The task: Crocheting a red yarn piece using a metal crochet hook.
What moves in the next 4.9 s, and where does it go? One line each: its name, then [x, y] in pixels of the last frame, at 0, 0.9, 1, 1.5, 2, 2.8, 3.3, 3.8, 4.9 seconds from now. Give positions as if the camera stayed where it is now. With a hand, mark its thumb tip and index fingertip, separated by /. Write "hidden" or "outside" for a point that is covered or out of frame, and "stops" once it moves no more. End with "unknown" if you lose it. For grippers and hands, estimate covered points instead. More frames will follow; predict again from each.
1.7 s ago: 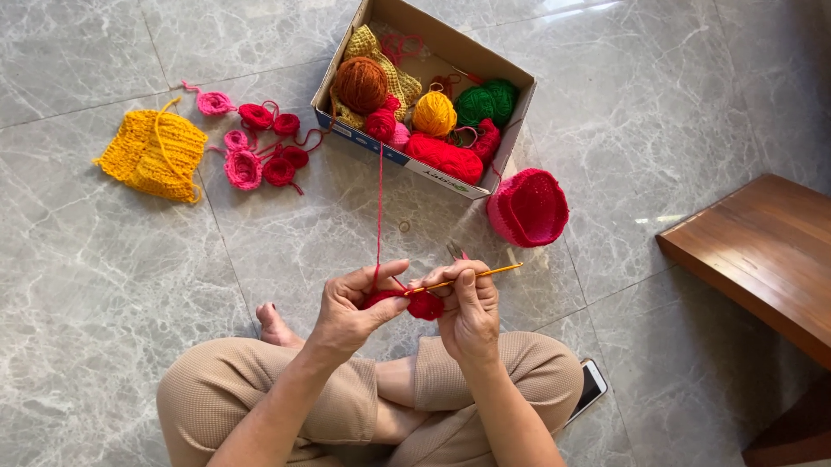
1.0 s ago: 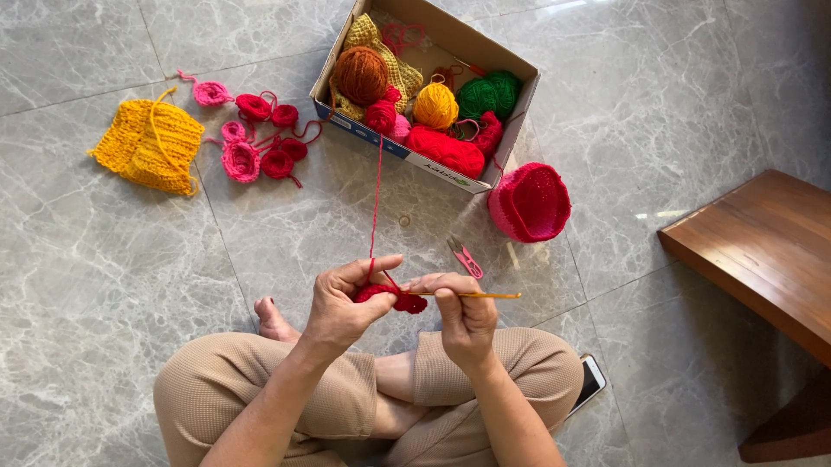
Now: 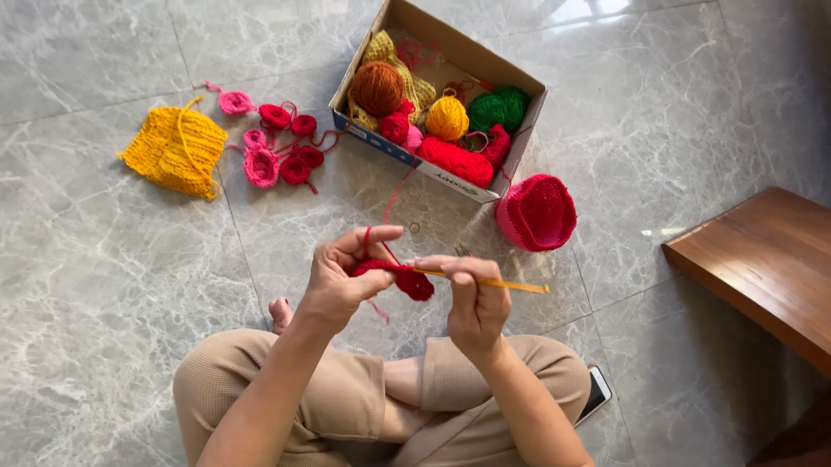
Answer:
gold metal crochet hook: [478, 280] [438, 270] [463, 263] [459, 276] [450, 272] [464, 263] [460, 261] [470, 258] [469, 289]
left hand: [396, 280]/[395, 232] [407, 264]/[387, 198] [404, 271]/[384, 197] [405, 275]/[380, 209] [408, 278]/[391, 212] [406, 284]/[390, 220] [407, 287]/[390, 221] [398, 289]/[387, 229] [398, 284]/[391, 241]
right hand: [465, 274]/[442, 272] [413, 265]/[405, 248] [450, 257]/[427, 251] [433, 266]/[419, 259] [430, 267]/[412, 259] [467, 261]/[443, 261] [465, 257]/[441, 254] [465, 258]/[446, 264] [465, 286]/[440, 283]

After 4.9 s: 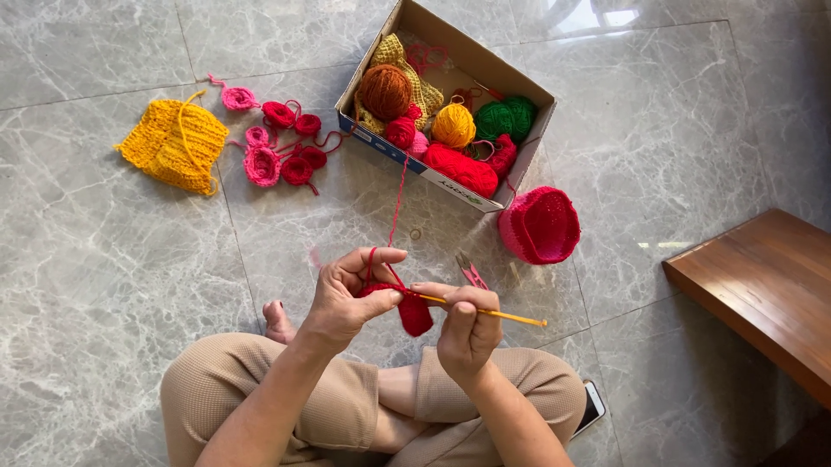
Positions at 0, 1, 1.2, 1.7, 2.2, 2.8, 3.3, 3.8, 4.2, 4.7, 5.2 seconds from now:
gold metal crochet hook: [478, 310] [447, 302] [443, 312] [482, 303] [444, 312] [478, 298] [454, 279] [440, 290] [467, 269] [475, 274] [474, 278]
red crocheted yarn strip: [403, 301] [400, 306] [391, 296] [405, 300] [396, 304] [379, 305] [405, 295] [398, 285] [412, 297] stops
left hand: [403, 301]/[398, 257] [418, 307]/[404, 250] [410, 295]/[391, 238] [405, 302]/[392, 232] [411, 304]/[389, 240] [378, 305]/[396, 258] [415, 303]/[409, 252] [411, 293]/[394, 227] [406, 307]/[401, 245] [400, 304]/[400, 248] [398, 301]/[401, 250]
right hand: [474, 307]/[448, 303] [429, 297]/[417, 291] [415, 294]/[412, 282] [472, 295]/[450, 291] [418, 297]/[408, 281] [472, 297]/[448, 297] [450, 274]/[432, 275] [423, 285]/[422, 271] [478, 263]/[454, 270] [472, 271]/[456, 279] [466, 275]/[451, 284]

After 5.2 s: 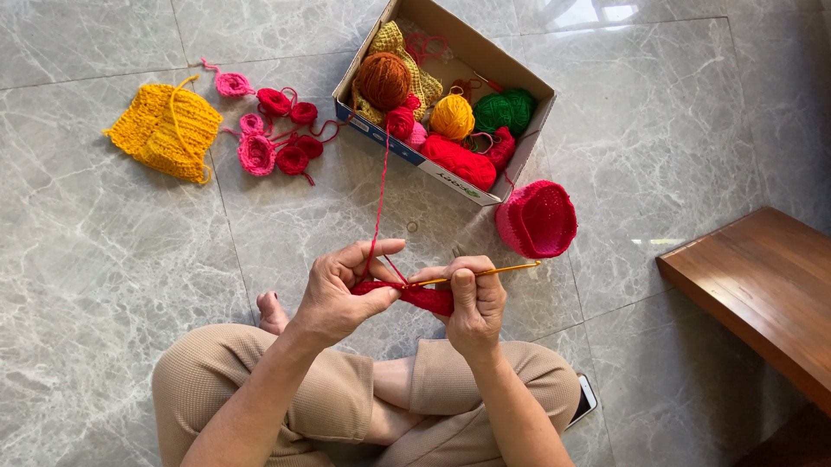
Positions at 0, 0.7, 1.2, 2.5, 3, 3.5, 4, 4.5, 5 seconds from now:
gold metal crochet hook: [473, 274] [425, 312] [463, 315] [421, 296] [483, 304] [446, 289] [472, 297] [445, 291] [475, 287]
red crocheted yarn strip: [405, 293] [370, 280] [400, 287] [384, 284] [395, 290] [397, 290] [383, 289] [394, 285] [423, 295]
left hand: [395, 297]/[398, 245] [388, 281]/[391, 233] [404, 291]/[397, 239] [407, 287]/[369, 217] [398, 297]/[382, 217] [407, 292]/[377, 224] [382, 285]/[389, 224] [420, 297]/[399, 226] [410, 332]/[418, 306]
right hand: [465, 271]/[449, 279] [405, 294]/[404, 283] [448, 309]/[432, 292] [397, 294]/[395, 276] [468, 299]/[443, 289] [420, 282]/[408, 264] [458, 298]/[437, 284] [431, 288]/[417, 279] [482, 295]/[464, 291]

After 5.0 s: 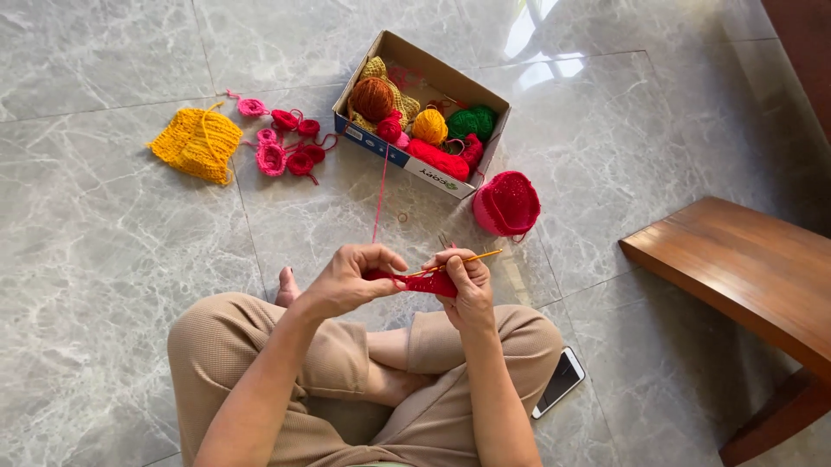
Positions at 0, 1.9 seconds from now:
gold metal crochet hook: [456, 262] [405, 272]
red crocheted yarn strip: [414, 282] [356, 275]
right hand: [457, 256]/[443, 257] [659, 418]/[629, 393]

